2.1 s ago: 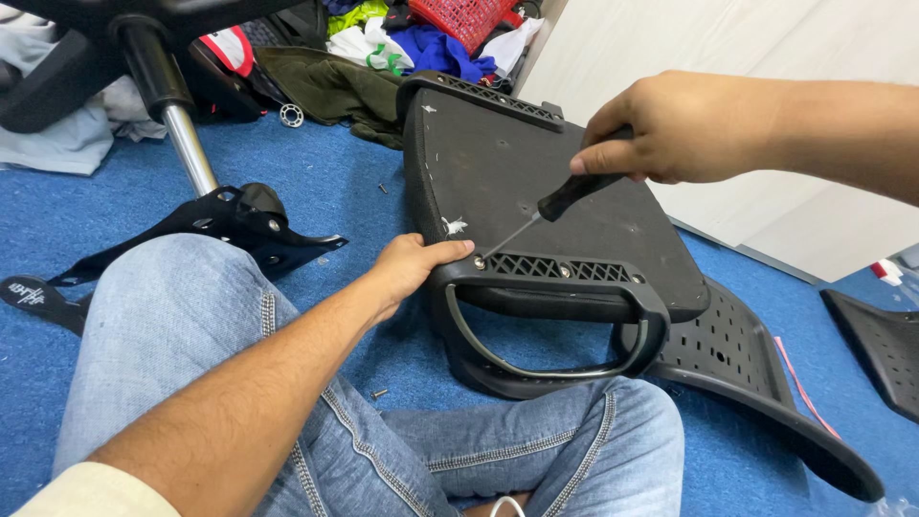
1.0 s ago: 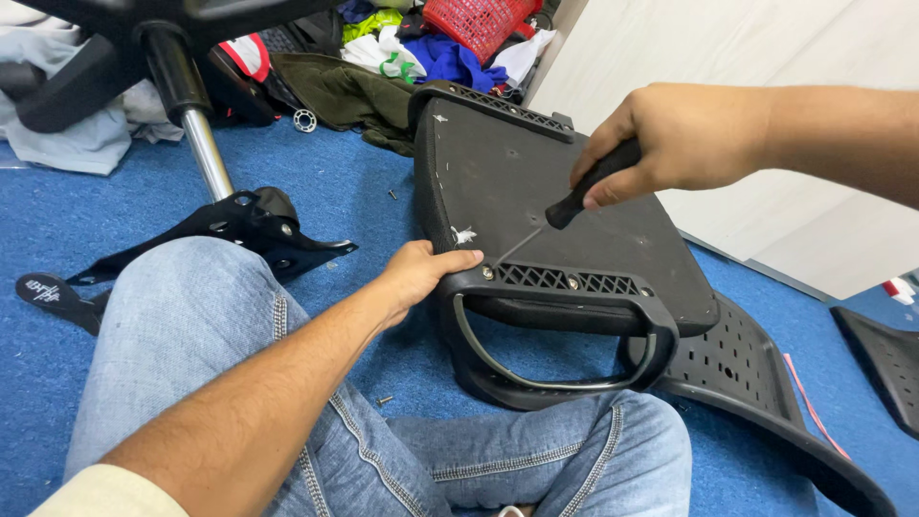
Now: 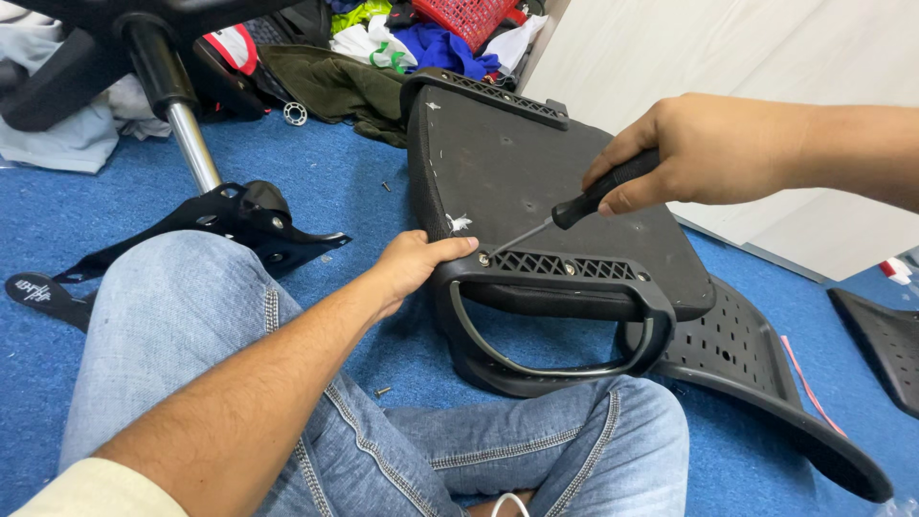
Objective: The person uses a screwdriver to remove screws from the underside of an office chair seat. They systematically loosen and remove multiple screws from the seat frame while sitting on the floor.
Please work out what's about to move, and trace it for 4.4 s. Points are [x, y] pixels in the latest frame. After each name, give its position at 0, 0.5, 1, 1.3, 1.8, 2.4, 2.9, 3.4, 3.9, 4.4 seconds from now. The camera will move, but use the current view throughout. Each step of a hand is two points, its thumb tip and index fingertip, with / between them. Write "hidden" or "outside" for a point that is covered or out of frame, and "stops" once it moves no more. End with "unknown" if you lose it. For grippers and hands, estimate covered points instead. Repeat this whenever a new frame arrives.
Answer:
black-handled screwdriver: [576, 210] [572, 205] [559, 188] [576, 205] [583, 219] [590, 222] [572, 207] [567, 198] [566, 197] [554, 201]
right hand: [609, 211]/[602, 189] [591, 202]/[593, 186] [614, 181]/[572, 171] [623, 209]/[595, 183] [621, 221]/[615, 200] [630, 228]/[633, 208] [630, 205]/[611, 187] [593, 181]/[553, 179] [594, 178]/[605, 179] [559, 184]/[526, 186]

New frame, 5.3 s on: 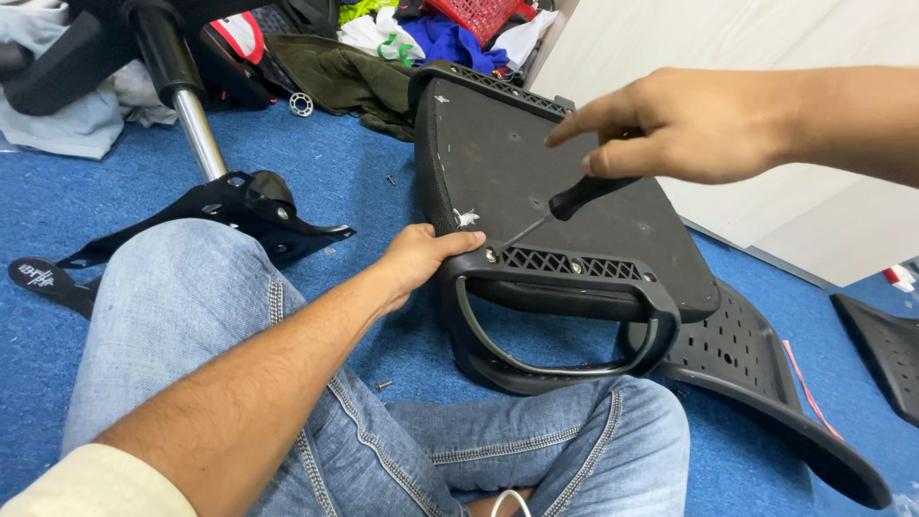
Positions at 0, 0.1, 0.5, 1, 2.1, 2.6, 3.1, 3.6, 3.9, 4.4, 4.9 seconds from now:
black-handled screwdriver: [573, 200] [573, 200] [568, 191] [585, 207] [567, 189] [565, 194] [568, 188] [575, 196] [567, 194] [564, 183] [557, 186]
right hand: [586, 168]/[546, 134] [604, 168]/[581, 117] [597, 173]/[603, 158] [590, 187]/[635, 198] [585, 171]/[595, 161] [584, 159]/[539, 103] [594, 185]/[592, 160] [585, 160]/[618, 172] [605, 191]/[593, 171] [583, 162]/[578, 132] [606, 186]/[589, 155]

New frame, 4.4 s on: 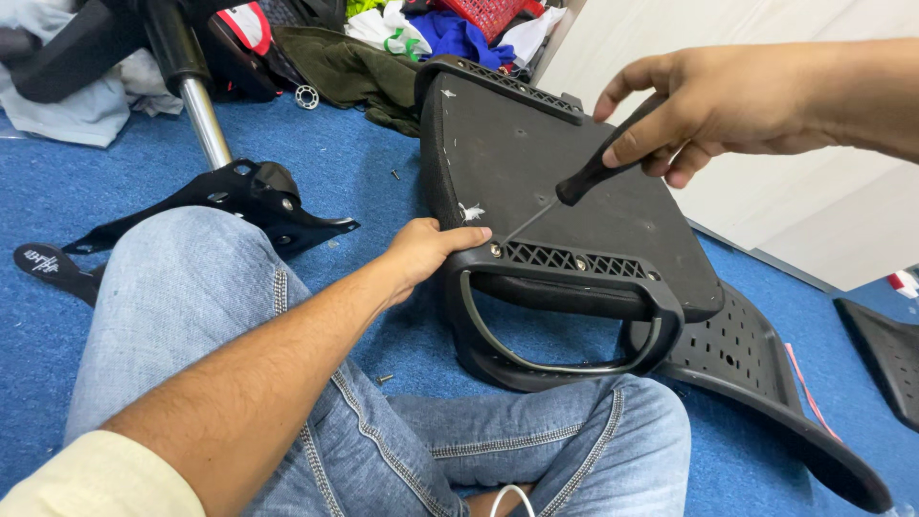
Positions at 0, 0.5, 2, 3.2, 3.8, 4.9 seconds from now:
black-handled screwdriver: [580, 182] [572, 185] [590, 192] [586, 191] [586, 188] [594, 197]
right hand: [600, 162]/[595, 131] [622, 187]/[605, 155] [612, 156]/[628, 143] [649, 207]/[587, 174] [619, 191]/[614, 160] [650, 213]/[602, 193]

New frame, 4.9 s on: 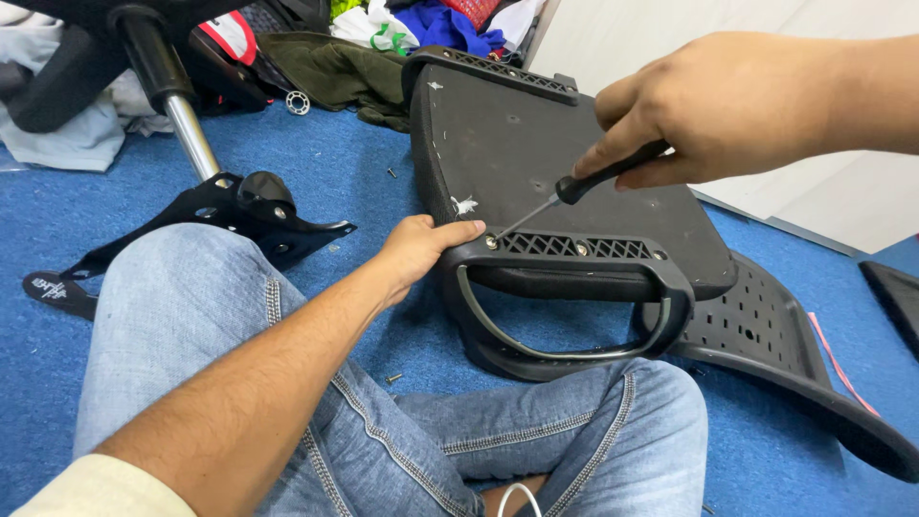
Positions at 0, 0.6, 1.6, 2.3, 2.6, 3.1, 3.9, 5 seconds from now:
black-handled screwdriver: [579, 184] [577, 185] [580, 195] [578, 191] [597, 196] [588, 189] [562, 169] [570, 178]
right hand: [637, 195]/[588, 178] [622, 172]/[631, 165] [600, 164]/[631, 191] [606, 186]/[584, 172] [625, 175]/[669, 178] [629, 177]/[646, 159] [606, 165]/[593, 138] [637, 182]/[582, 182]

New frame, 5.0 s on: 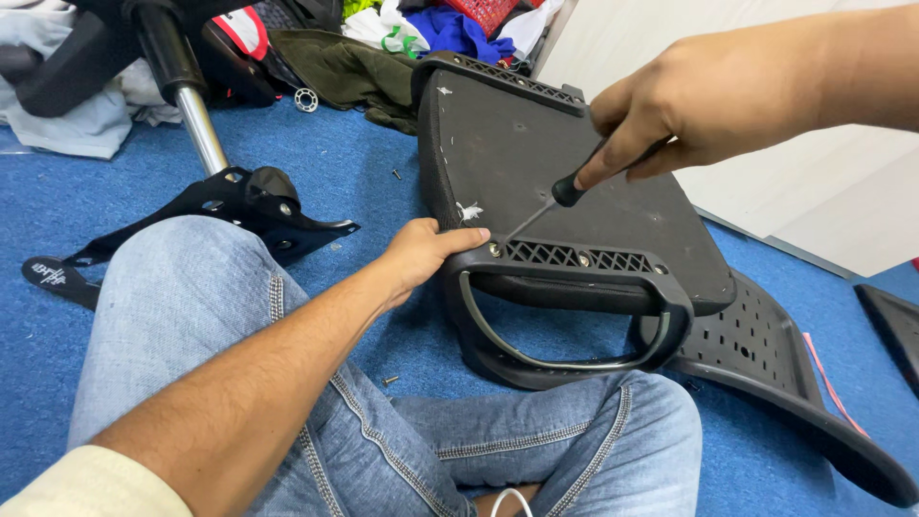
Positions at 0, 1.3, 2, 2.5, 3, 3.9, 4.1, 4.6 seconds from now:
right hand: [641, 194]/[586, 192] [599, 138]/[561, 77] [613, 160]/[614, 143] [599, 112]/[597, 107] [605, 169]/[607, 140] [598, 163]/[632, 167] [601, 170]/[608, 152] [598, 175]/[555, 168]

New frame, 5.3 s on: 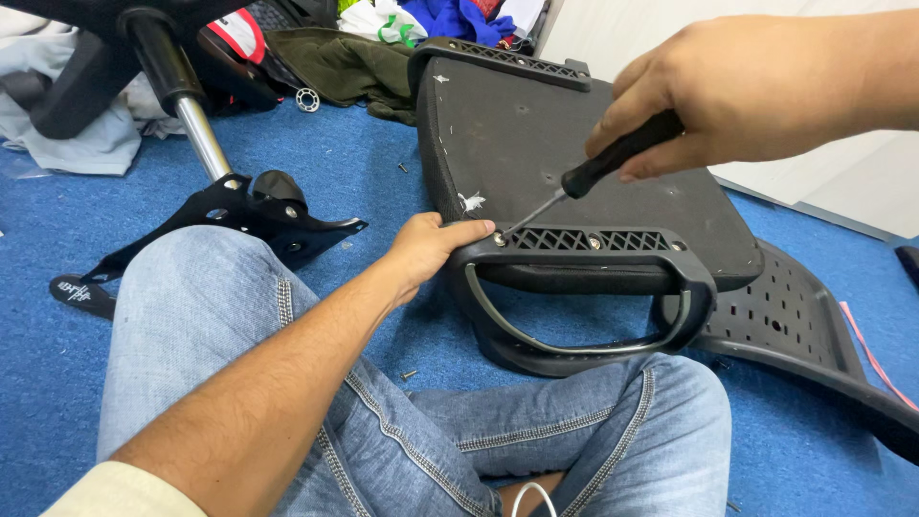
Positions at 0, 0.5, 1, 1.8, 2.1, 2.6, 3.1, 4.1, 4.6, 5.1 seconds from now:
black-handled screwdriver: [587, 174] [584, 171] [587, 173] [618, 214] [611, 218] [594, 278] [586, 307] [574, 318] stops
left hand: [488, 225]/[479, 238] [490, 224]/[478, 237] [487, 226]/[472, 240] [484, 219]/[477, 236] [485, 218]/[477, 237] [484, 220]/[483, 236] [483, 218]/[481, 237] [490, 235]/[473, 247] [485, 243]/[438, 197] [484, 240]/[477, 249]
right hand: [632, 186]/[607, 156] [616, 154]/[609, 105] [633, 170]/[618, 143] [662, 225]/[656, 191] [659, 220]/[661, 193] [611, 319]/[612, 278] [605, 350]/[610, 302] [585, 359]/[597, 312] [590, 362]/[595, 317] [595, 355]/[597, 307]

